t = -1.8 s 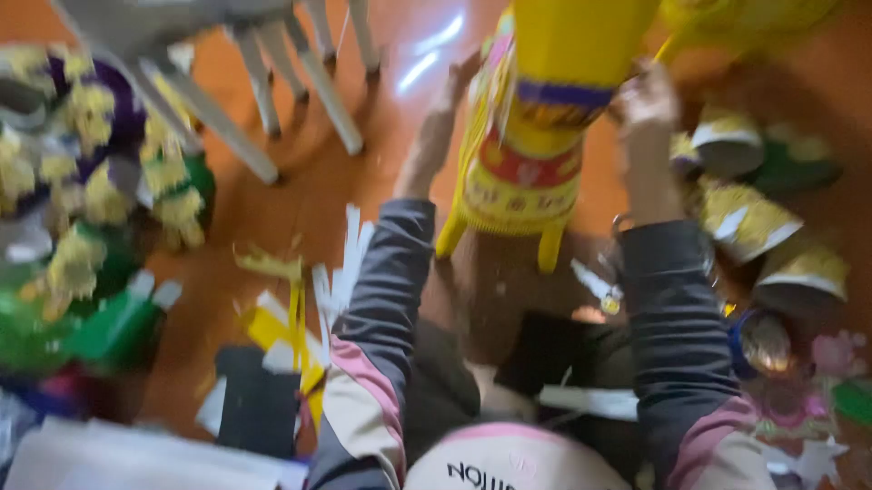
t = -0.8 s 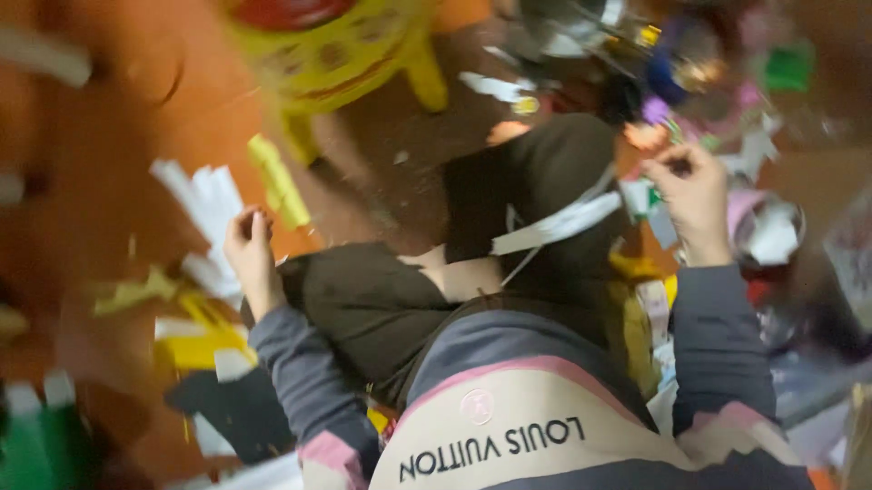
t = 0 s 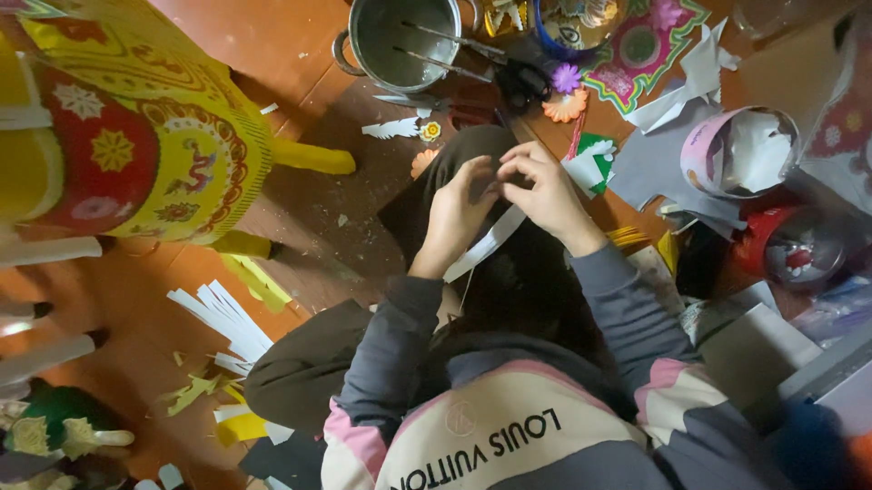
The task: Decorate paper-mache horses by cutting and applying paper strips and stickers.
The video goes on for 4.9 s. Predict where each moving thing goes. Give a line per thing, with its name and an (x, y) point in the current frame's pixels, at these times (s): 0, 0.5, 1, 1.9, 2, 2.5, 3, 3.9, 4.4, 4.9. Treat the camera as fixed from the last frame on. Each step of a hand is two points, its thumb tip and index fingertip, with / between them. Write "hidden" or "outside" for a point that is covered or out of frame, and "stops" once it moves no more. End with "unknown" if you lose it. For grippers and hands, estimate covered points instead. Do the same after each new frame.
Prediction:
bundle of white paper strips: (486, 244) (492, 242) (484, 246) (463, 255) stops
white paper tassel strip: hidden (433, 254) (455, 241) (328, 287) (335, 304) (337, 294) (307, 274) (296, 300) outside (8, 277)
white paper tassel strip: hidden hidden hidden (414, 111) (427, 114) (419, 118) (315, 150) (251, 329) (18, 181) outside
left hand: (497, 197)/(491, 158) (433, 205)/(440, 202) (476, 266)/(466, 235) (264, 288)/(265, 276) (269, 287)/(273, 281) (267, 276)/(272, 269) (225, 289)/(211, 257) (214, 328)/(199, 294) outside outside
right hand: (501, 189)/(498, 179) (531, 207)/(539, 203) (489, 251)/(502, 226) (375, 53)/(369, 46) (368, 48)/(364, 48) (350, 66)/(353, 68) (273, 175)/(254, 153) (139, 364)/(132, 384) outside outside

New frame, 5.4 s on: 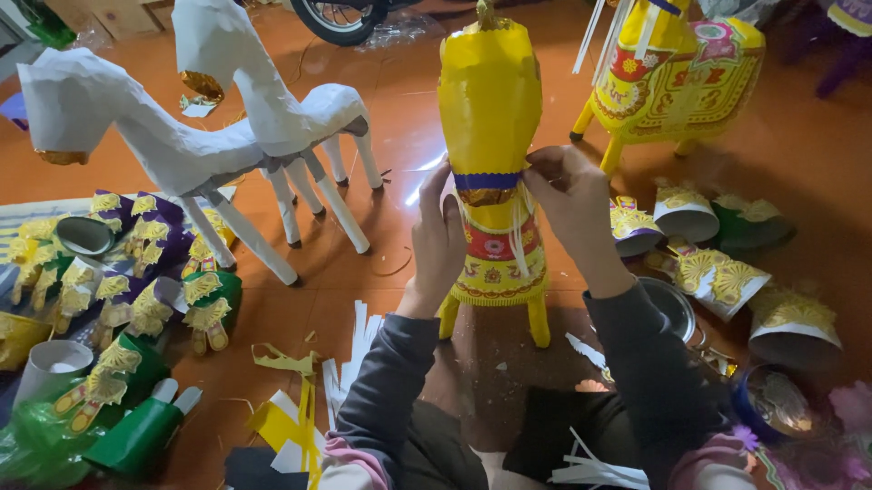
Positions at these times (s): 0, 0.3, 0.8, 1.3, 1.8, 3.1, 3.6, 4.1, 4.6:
small flower sticker: hidden hidden hidden hidden hidden (536, 363) (508, 363) (504, 360) (502, 370)
small flower sticker: hidden hidden hidden hidden (614, 372) (540, 363) (621, 312) hidden hidden
left hand: (447, 198)/(443, 163) (443, 202)/(443, 164) (449, 204)/(449, 167) (431, 212)/(422, 189) (479, 370)/(486, 363) (534, 362)/(535, 356) (504, 365)/(506, 359) (501, 363)/(504, 357) (496, 373)/(500, 363)
right hand: (530, 174)/(533, 158) (546, 183)/(535, 166) (536, 185)/(526, 166) (563, 212)/(603, 243) (620, 374)/(620, 373) (542, 367)/(538, 361) (627, 309)/(624, 306) (614, 307)/(611, 304) (614, 319)/(611, 323)

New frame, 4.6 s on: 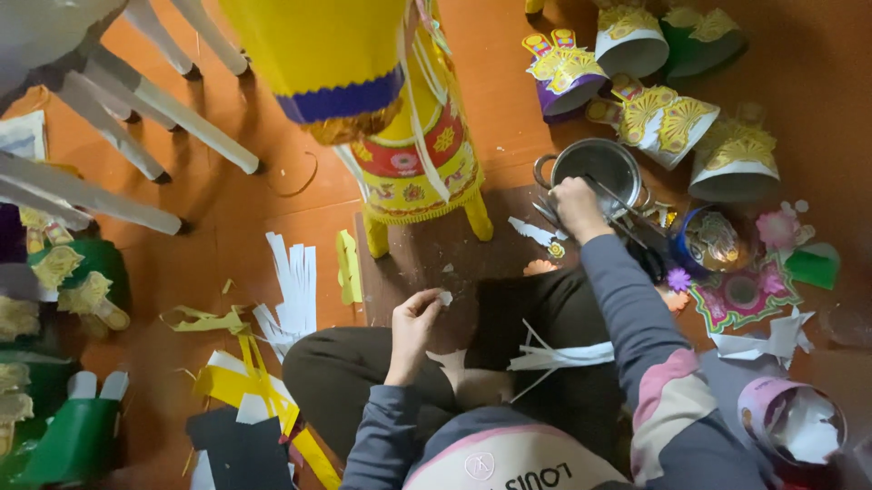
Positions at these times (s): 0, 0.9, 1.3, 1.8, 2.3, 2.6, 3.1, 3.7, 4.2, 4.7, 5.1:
small flower sticker: (446, 297) (461, 265) (437, 271) (421, 281) (368, 261) (248, 159) hidden hidden hidden hidden hidden
small flower sticker: hidden (492, 242) (445, 267) (438, 264) (421, 268) (459, 102) (396, 90) (394, 85) hidden hidden hidden
left hand: (440, 302)/(443, 290) (460, 272)/(459, 255) (448, 278)/(451, 261) (426, 288)/(421, 273) (368, 265)/(363, 251) (255, 169)/(237, 148) (271, 117)/(249, 89) (294, 142)/(263, 87) (283, 204)/(248, 171) (434, 289)/(435, 284) (480, 289)/(478, 285)
right hand: (558, 193)/(554, 197) (499, 243)/(492, 237) (460, 281)/(437, 270) (457, 267)/(434, 263) (437, 262)/(415, 261) (483, 94)/(482, 66) (405, 69)/(393, 64) (409, 66)/(395, 43) (523, 170)/(532, 155) (710, 322)/(710, 334) (709, 308)/(725, 284)

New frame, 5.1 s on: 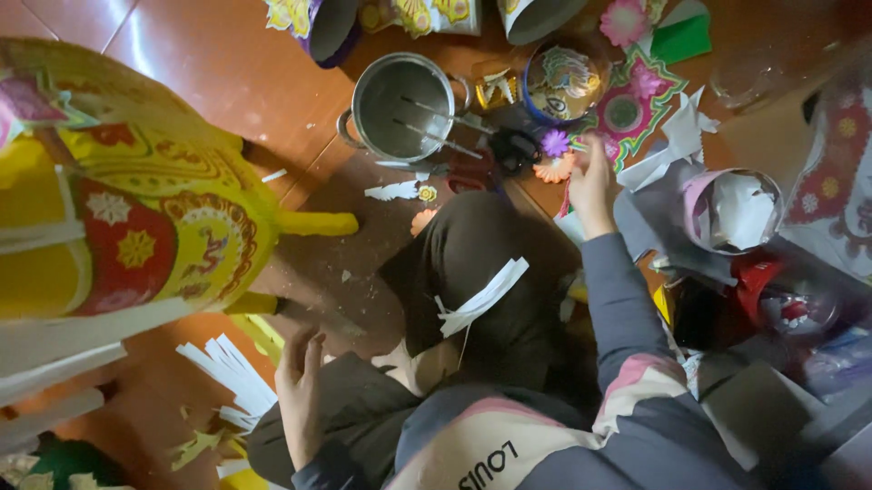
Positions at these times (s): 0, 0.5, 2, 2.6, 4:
left hand: (314, 340)/(319, 330) (327, 333)/(333, 324) (337, 331)/(335, 314) (337, 335)/(340, 316) (336, 342)/(341, 322)
right hand: (580, 169)/(581, 137) (572, 91)/(564, 98) (548, 108)/(558, 109) (565, 92)/(560, 99) (571, 102)/(580, 100)

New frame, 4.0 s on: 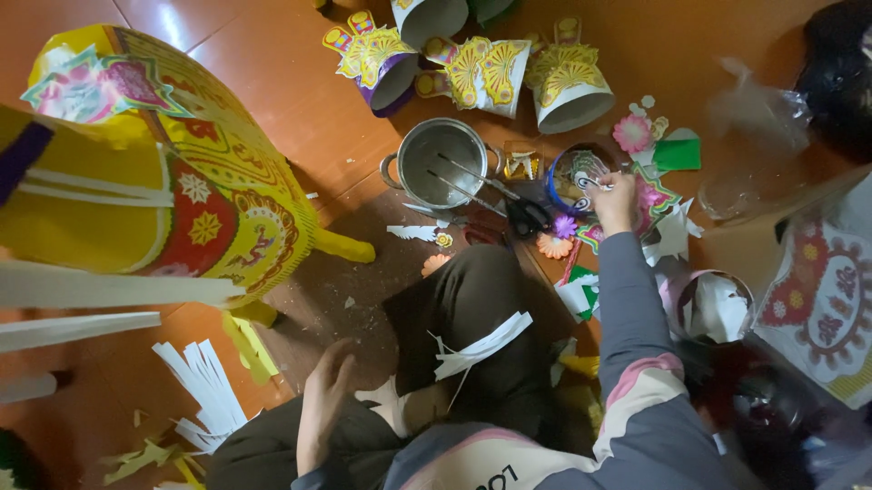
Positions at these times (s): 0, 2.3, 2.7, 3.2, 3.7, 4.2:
paper eye sticker: (585, 178) outside outside outside outside outside
paper eye sticker: (591, 181) hidden hidden hidden hidden outside
left hand: (350, 359)/(355, 341) outside outside outside outside outside
right hand: (589, 188)/(596, 187) outside outside outside unknown

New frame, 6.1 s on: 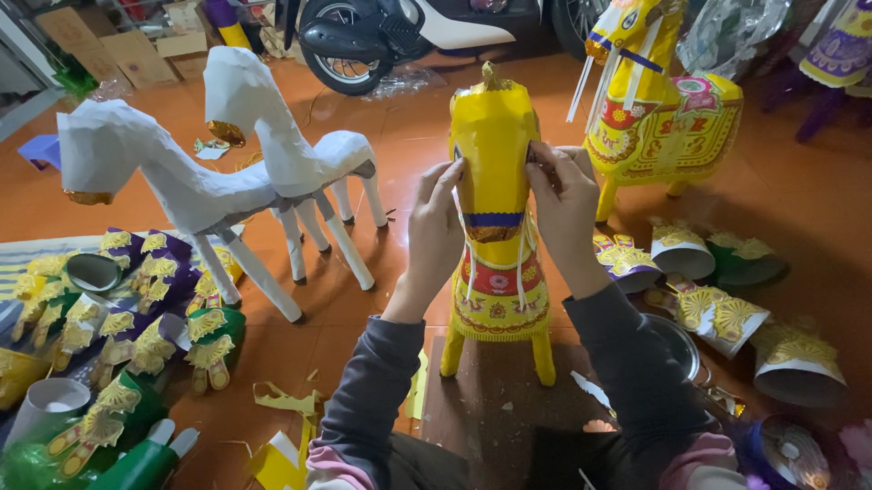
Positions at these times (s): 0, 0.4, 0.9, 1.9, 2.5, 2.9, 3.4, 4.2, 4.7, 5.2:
left hand: (446, 191)/(461, 159) (436, 200)/(451, 167) (433, 226)/(437, 185) (530, 400)/(528, 392) (534, 402)/(533, 395) (529, 401)/(527, 396) (524, 405)/(525, 399) (474, 396)/(472, 381) (380, 391)/(383, 411) outside
right hand: (533, 165)/(537, 143) (554, 178)/(541, 158) (559, 209)/(554, 177) outside outside outside outside outside outside (626, 429)/(621, 424)

